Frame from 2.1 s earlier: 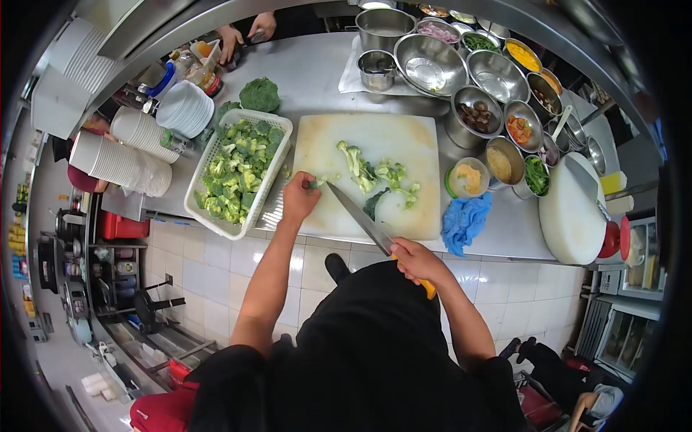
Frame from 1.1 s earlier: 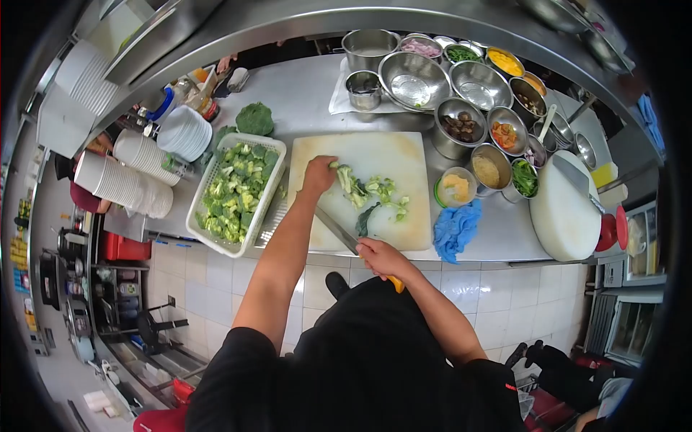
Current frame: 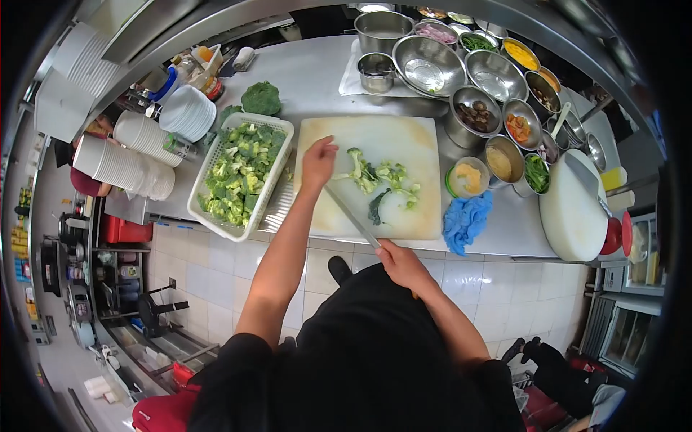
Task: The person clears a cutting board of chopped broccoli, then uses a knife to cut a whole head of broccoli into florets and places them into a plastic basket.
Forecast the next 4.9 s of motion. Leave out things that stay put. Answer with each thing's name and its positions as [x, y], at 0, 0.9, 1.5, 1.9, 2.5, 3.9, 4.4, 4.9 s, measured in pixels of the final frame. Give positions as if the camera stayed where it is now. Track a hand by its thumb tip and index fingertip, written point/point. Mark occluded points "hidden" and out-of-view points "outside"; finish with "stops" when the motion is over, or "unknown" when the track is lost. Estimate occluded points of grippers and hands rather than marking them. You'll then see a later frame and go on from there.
chef's knife with orange handle: [365, 233] [373, 215] [365, 224] [381, 206] [374, 201] [379, 203] [395, 220] [386, 205]
leafy head of broccoli: [227, 114] [227, 114] [227, 114] [227, 114] [227, 114] [255, 132] [331, 154] [335, 154]
long-stemmed broccoli piece: [357, 164] [318, 178] hidden hidden hidden hidden hidden hidden
left hand: [327, 145]/[331, 139] [317, 173]/[316, 172] [256, 165]/[247, 162] [237, 214]/[233, 214] [209, 141]/[200, 144] [233, 120]/[241, 109] [337, 139]/[331, 128] [351, 135]/[346, 126]
right hand: [379, 248]/[376, 242] [389, 240]/[389, 230] [382, 234]/[378, 231] [397, 217]/[392, 216] [393, 215]/[392, 219] [386, 224]/[388, 220] [407, 242]/[404, 218] [397, 236]/[392, 203]

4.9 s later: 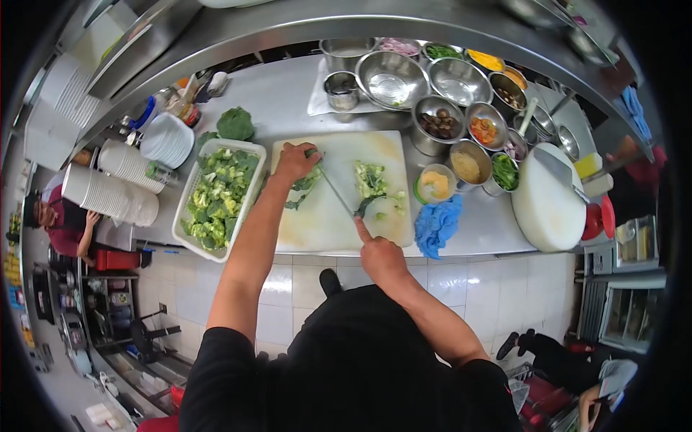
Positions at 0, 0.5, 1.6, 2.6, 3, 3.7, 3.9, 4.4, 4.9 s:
chef's knife with orange handle: [355, 218] [344, 221] [346, 222] [343, 221] [347, 222] [344, 228] [340, 225] [349, 226] [336, 223]
leafy head of broccoli: [306, 173] [320, 173] [308, 165] [315, 170] [301, 172] [303, 175] [306, 174] [298, 176] [298, 174]
left hand: [319, 154]/[314, 146] [332, 164]/[329, 149] [304, 175]/[304, 151] [313, 182]/[324, 153] [294, 181]/[294, 154] [303, 181]/[303, 161] [305, 182]/[306, 160] [288, 186]/[290, 160] [293, 182]/[293, 161]
right hand: [368, 246]/[361, 216] [349, 248]/[349, 217] [357, 249]/[353, 217] [353, 247]/[346, 215] [362, 251]/[353, 217] [360, 258]/[349, 224] [355, 256]/[344, 223] [361, 247]/[352, 216] [350, 251]/[340, 220]

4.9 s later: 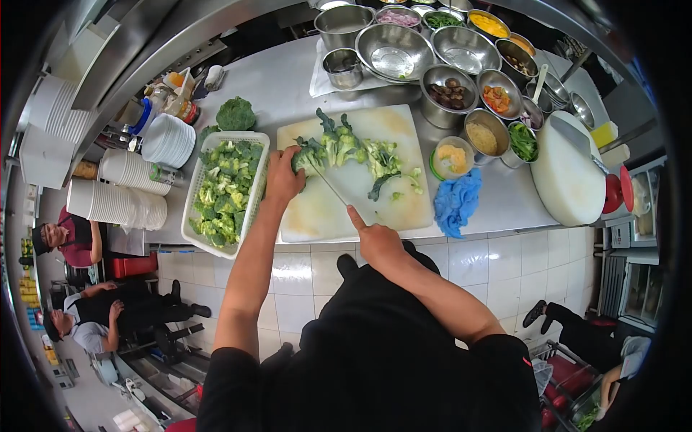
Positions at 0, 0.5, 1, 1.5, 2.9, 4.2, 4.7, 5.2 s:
chef's knife with orange handle: [349, 207] [351, 208] [375, 229] [399, 244] [408, 257] [390, 238] [407, 259] [363, 240]
broccoli floret with thin stem: hidden hidden [319, 157] [329, 187] [322, 199] [312, 191] [236, 171] hidden
left hand: [300, 168]/[297, 146] [299, 167]/[299, 144] [316, 157]/[320, 136] [334, 191]/[329, 180] [327, 203]/[323, 196] [307, 199]/[305, 180] [233, 176]/[227, 164] [296, 167]/[287, 145]
right hand: [367, 236]/[354, 204] [369, 232]/[354, 203] [388, 236]/[375, 211] [414, 265]/[407, 233] [420, 270]/[412, 246] [409, 261]/[400, 234] [419, 268]/[410, 250] [381, 251]/[367, 225]

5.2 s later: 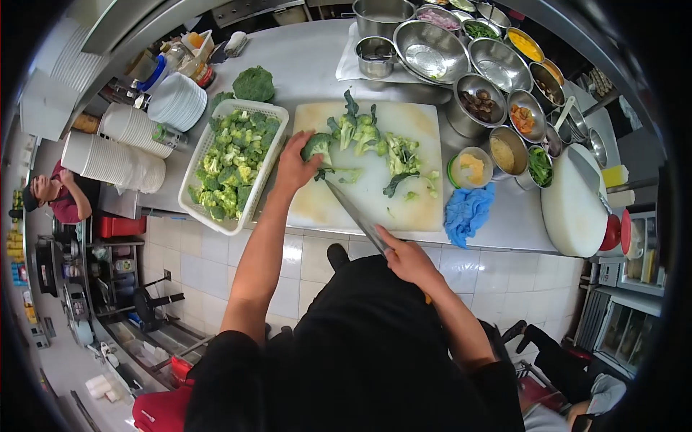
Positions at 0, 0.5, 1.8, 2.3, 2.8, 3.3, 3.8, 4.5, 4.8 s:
chef's knife with orange handle: [373, 235] [387, 233] [353, 196] [358, 202] [382, 210] [401, 233] [396, 240] [390, 245] [390, 245]
leafy head of broccoli: [317, 149] [306, 152] [307, 142] [309, 150] [307, 166] stops
medium broccoli floret: hidden hidden hidden [325, 136] [335, 124] [348, 183] [349, 185] [346, 186] [350, 182]
left hand: [315, 149]/[309, 125] [308, 162]/[296, 144] [309, 137]/[310, 128] [316, 152]/[317, 124] [336, 133]/[332, 118] [348, 197]/[338, 187] [350, 196]/[340, 185] [344, 203]/[335, 187] [333, 204]/[323, 188]
right hand: [389, 249]/[380, 221] [404, 265]/[396, 230] [371, 233]/[362, 195] [374, 232]/[365, 198] [396, 243]/[387, 210] [416, 259]/[412, 224] [415, 273]/[408, 237] [411, 281]/[399, 248] [413, 277]/[400, 245]

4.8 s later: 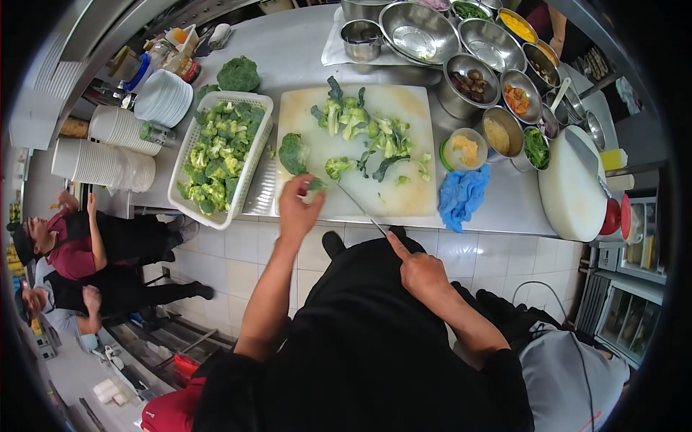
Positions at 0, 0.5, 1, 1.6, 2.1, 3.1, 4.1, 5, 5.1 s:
chef's knife with orange handle: [382, 231] [393, 225] [378, 213] [379, 221] [387, 219] [389, 211] [380, 207] [395, 211] [401, 212]
medium broccoli floret: [338, 167] [337, 168] [334, 171] [332, 173] [331, 174] [323, 176] [332, 177] hidden hidden
left hand: [322, 192]/[311, 176] [340, 174]/[331, 155] [337, 175]/[329, 163] [332, 178]/[331, 163] [331, 176]/[322, 167] [329, 172]/[321, 170] [328, 172]/[331, 163] [339, 110]/[339, 95] [336, 112]/[334, 101]
right hand: [407, 264]/[392, 231] [411, 263]/[405, 227] [397, 247]/[387, 214] [402, 257]/[390, 221] [407, 253]/[394, 219] [410, 245]/[399, 213] [395, 232]/[390, 213] [408, 227]/[401, 205] [414, 231]/[408, 206]

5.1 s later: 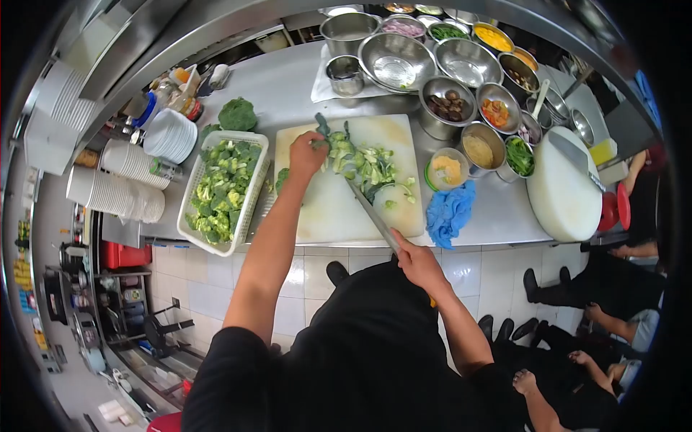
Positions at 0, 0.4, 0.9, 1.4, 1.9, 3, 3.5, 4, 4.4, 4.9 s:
chef's knife with orange handle: [387, 233] [375, 242] [366, 244] [369, 244] [367, 240] [377, 229] [374, 246] [373, 241] [374, 243] [375, 247]
broccoli branch with long leaf: [325, 138] [325, 138] [325, 138] [325, 138] [325, 138] [325, 148] [321, 190] [327, 192] [320, 188] [315, 189]
dark green broccoli floret: [319, 146] [317, 209] [317, 213] [317, 207] [275, 198] hidden hidden hidden hidden hidden
left hand: [324, 147]/[321, 136] [319, 214]/[312, 200] [324, 218]/[313, 203] [323, 207]/[315, 195] [266, 199]/[270, 185] [319, 153]/[313, 141] [326, 203]/[311, 197] [323, 203]/[306, 195] [321, 201]/[316, 202] [314, 209]/[312, 198]
right hand: [401, 250]/[393, 228] [394, 266]/[384, 241] [386, 264]/[375, 239] [389, 271]/[377, 245] [394, 261]/[379, 240] [395, 243]/[387, 225] [396, 272]/[384, 246] [388, 257]/[378, 232] [395, 266]/[383, 239] [397, 262]/[385, 240]

